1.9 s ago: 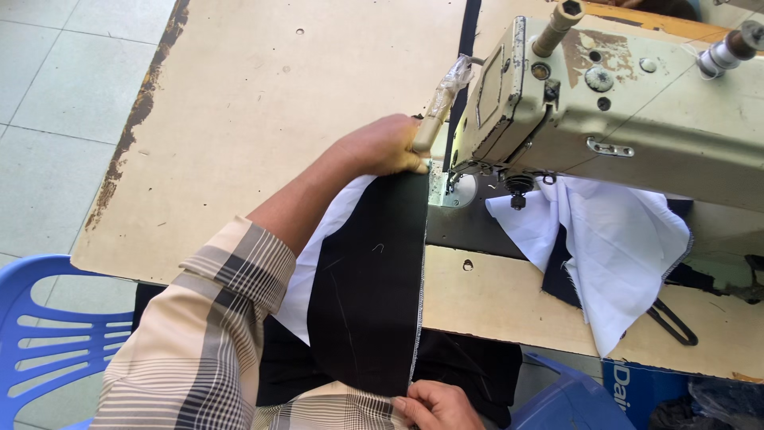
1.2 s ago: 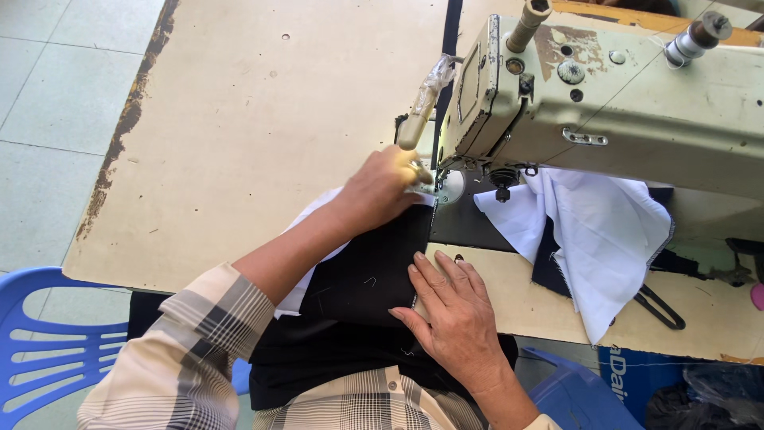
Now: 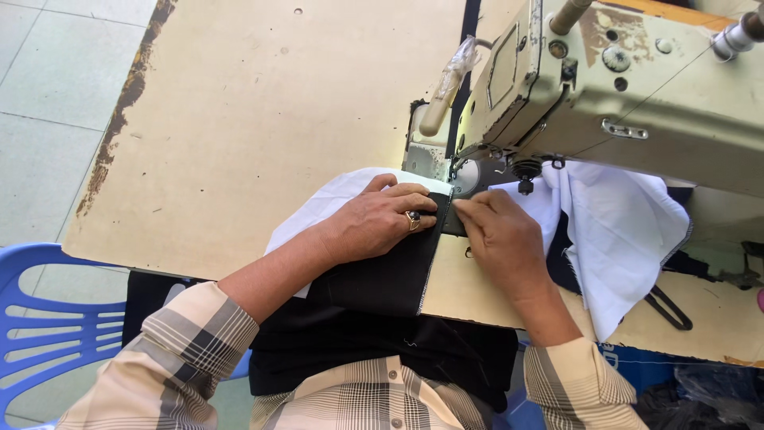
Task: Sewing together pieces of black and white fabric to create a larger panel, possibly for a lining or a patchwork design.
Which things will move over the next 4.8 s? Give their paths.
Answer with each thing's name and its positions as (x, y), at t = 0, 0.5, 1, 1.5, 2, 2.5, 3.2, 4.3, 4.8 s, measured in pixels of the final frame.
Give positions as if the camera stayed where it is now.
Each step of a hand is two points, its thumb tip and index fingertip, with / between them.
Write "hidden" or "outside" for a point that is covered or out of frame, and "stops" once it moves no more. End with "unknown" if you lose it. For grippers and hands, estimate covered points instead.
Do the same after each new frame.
black and white layered fabric panel: (364, 251) (371, 243) (378, 249) (380, 249) (379, 246) (382, 241) (372, 240) (372, 234) (375, 227)
left hand: (424, 231)/(433, 227) (437, 248)/(449, 213) (442, 250)/(455, 211) (441, 247)/(452, 209) (442, 244)/(456, 202) (442, 237)/(454, 199) (444, 223)/(459, 192) (426, 346)/(442, 308) (434, 334)/(448, 294)
right hand: (460, 214)/(457, 210) (471, 211)/(457, 204) (476, 214)/(461, 200) (477, 213)/(458, 192) (490, 207)/(487, 188) (745, 266)/(708, 292) (399, 355)/(422, 357) (419, 351)/(441, 371) (457, 113)/(438, 136)

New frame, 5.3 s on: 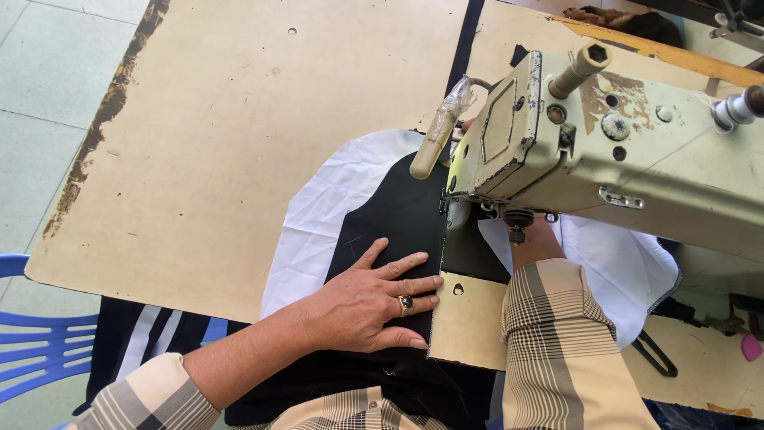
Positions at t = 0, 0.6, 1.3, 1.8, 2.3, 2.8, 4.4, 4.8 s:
black and white layered fabric panel: (364, 239) (371, 231) (375, 201) (378, 208) (377, 207) (379, 208) (368, 209) (370, 194)
left hand: (421, 350)/(438, 306) (430, 320)/(443, 271) (428, 311)/(448, 244) (420, 333)/(407, 324) (423, 329)/(415, 325) (420, 336)/(424, 337) (411, 338)/(392, 349) (411, 308)/(391, 321)
right hand: (496, 124)/(464, 129) (497, 124)/(468, 118) (455, 199)/(471, 194) (457, 342)/(441, 330) (450, 346)/(438, 337) (450, 345)/(431, 345) (489, 129)/(469, 131) (522, 116)/(468, 117)

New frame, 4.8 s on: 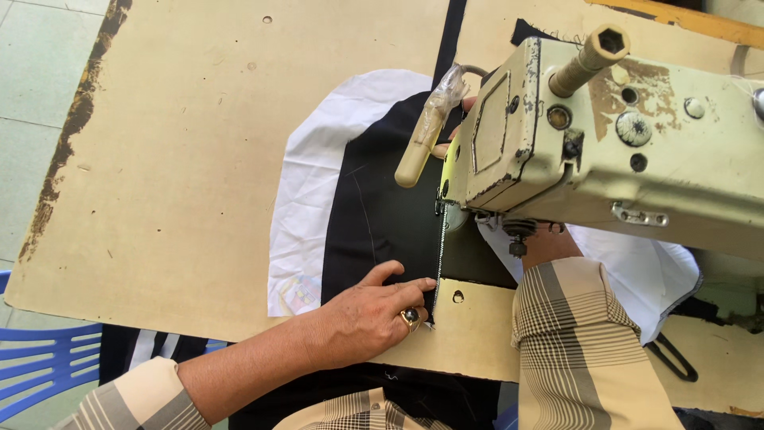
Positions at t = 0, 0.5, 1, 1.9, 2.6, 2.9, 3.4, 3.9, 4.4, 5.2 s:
black and white layered fabric panel: (361, 201) (368, 153) (373, 114) (347, 145) (334, 224) (334, 246) (339, 248) (346, 247) stops
long black fabric strips: (451, 33) (451, 33) (451, 33) outside (110, 173) (160, 246) (167, 271) (226, 302) (453, 369) (503, 423)
black thread snips: (672, 357) (672, 357) (672, 357) hidden (574, 340) (426, 363) (384, 352) (417, 361) outside hidden
left hand: (410, 322)/(389, 336) (432, 263)/(421, 267) (433, 241)/(425, 240) (371, 118)/(360, 130) (302, 337)/(305, 316) (365, 371)/(379, 334) (357, 386)/(374, 308) (375, 390)/(398, 320) (194, 344)/(215, 313) outside
right hand: (526, 109)/(466, 111) (557, 126)/(503, 98) (445, 73)/(481, 83) (642, 318)/(648, 299) (578, 360)/(585, 340) (412, 374)/(420, 346) (377, 357)/(383, 347) (389, 369)/(402, 384) (726, 370)/(719, 388) (745, 417)/outside

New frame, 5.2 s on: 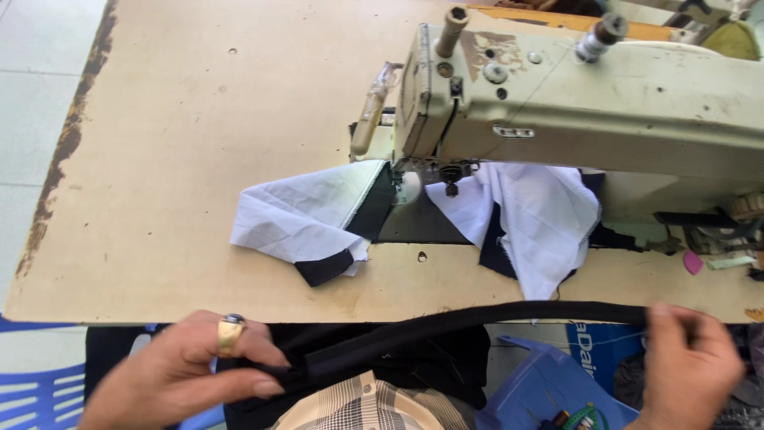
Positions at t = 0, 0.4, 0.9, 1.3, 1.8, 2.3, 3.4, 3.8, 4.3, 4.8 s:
black and white layered fabric panel: (320, 219) (320, 219) (320, 219) (320, 219) (320, 219) (320, 219) (290, 125) (278, 120) stops
long black fabric strips: (460, 322) (454, 358) (507, 337) (503, 329) (473, 321) (719, 260) (635, 235) stops
black thread snips: hidden hidden hidden hidden hidden hidden (616, 297) (637, 272) (621, 281) (621, 281)
white fabric piece with overlocked edge: (547, 225) (547, 225) (547, 225) (547, 225) (547, 225) (547, 225) (547, 225) (547, 225) (428, 254) (381, 268)
left hand: (279, 391)/(283, 384) (440, 373)/(453, 364) (470, 325)/(482, 289) (417, 376)/(415, 368) (364, 357)/(366, 335) (600, 320)/(628, 273) (310, 188)/(303, 166) (452, 297)/(446, 288) (383, 266)/(366, 226) (340, 259)/(335, 257)
right hand: (659, 308)/(665, 320) (454, 412)/(424, 334) (455, 346)/(468, 336) (562, 307)/(555, 297) (588, 303)/(578, 300) unknown

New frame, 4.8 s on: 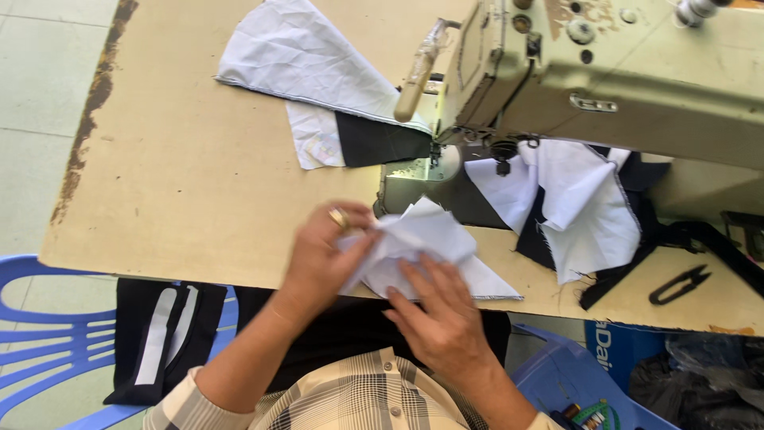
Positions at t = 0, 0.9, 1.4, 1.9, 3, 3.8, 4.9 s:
white fabric piece with overlocked edge: (418, 251) (346, 230) (181, 258) (315, 232) (290, 187) stops
black fabric piece with chalk marks: hidden hidden hidden hidden (551, 231) (611, 247) (341, 245)
bunch of black and white fabric pieces: (567, 209) (567, 209) (567, 209) (567, 209) (516, 198) (526, 198) (555, 197)
left hand: (374, 237)/(369, 234) (248, 202)/(247, 177) (5, 145)/outside (313, 156)/(281, 99) (463, 275)/(475, 251) (477, 243)/(477, 237) (293, 251)/(288, 187)
right hand: (389, 313)/(392, 295) (497, 265)/(504, 275) (364, 379)/(386, 361) (386, 316)/(394, 298) (490, 265)/(490, 267) (669, 240)/(667, 225) (459, 211)/(480, 179)

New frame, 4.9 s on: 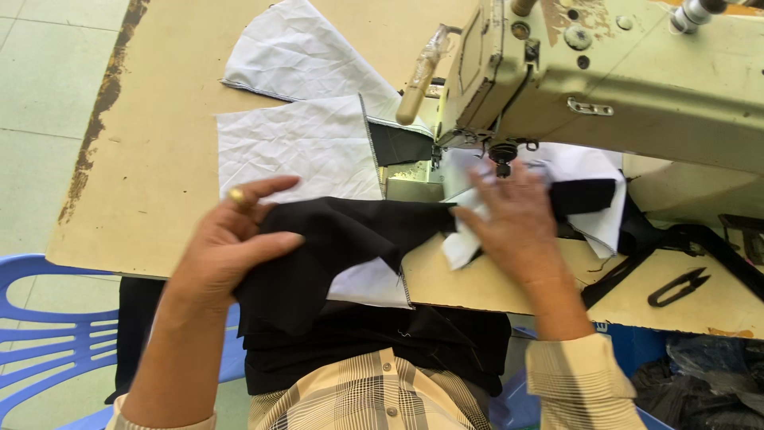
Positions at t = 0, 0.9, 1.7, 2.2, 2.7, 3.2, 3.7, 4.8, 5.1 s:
black thread snips: (677, 288) (677, 288) (483, 288) (371, 287) (329, 269) (405, 218) (343, 212) (613, 247) (517, 233)
black fabric piece with chalk marks: (340, 245) (377, 291) (431, 200) (422, 197) (416, 202) (410, 200) (413, 202) (420, 203) (423, 224)
bunch of black and white fabric pieces: (549, 197) (574, 191) (574, 191) (574, 191) (574, 191) (574, 191) (574, 191) (595, 182) (576, 188)
left hand: (293, 250)/(288, 188) (348, 257)/(388, 227) (311, 260)/(306, 252) (314, 280)/(313, 279) (283, 271)/(287, 263) (329, 177)/(315, 175) (317, 192)/(320, 198) (363, 256)/(369, 239) (405, 278)/(401, 267)
right hand: (456, 212)/(476, 180) (423, 309)/(409, 280) unknown

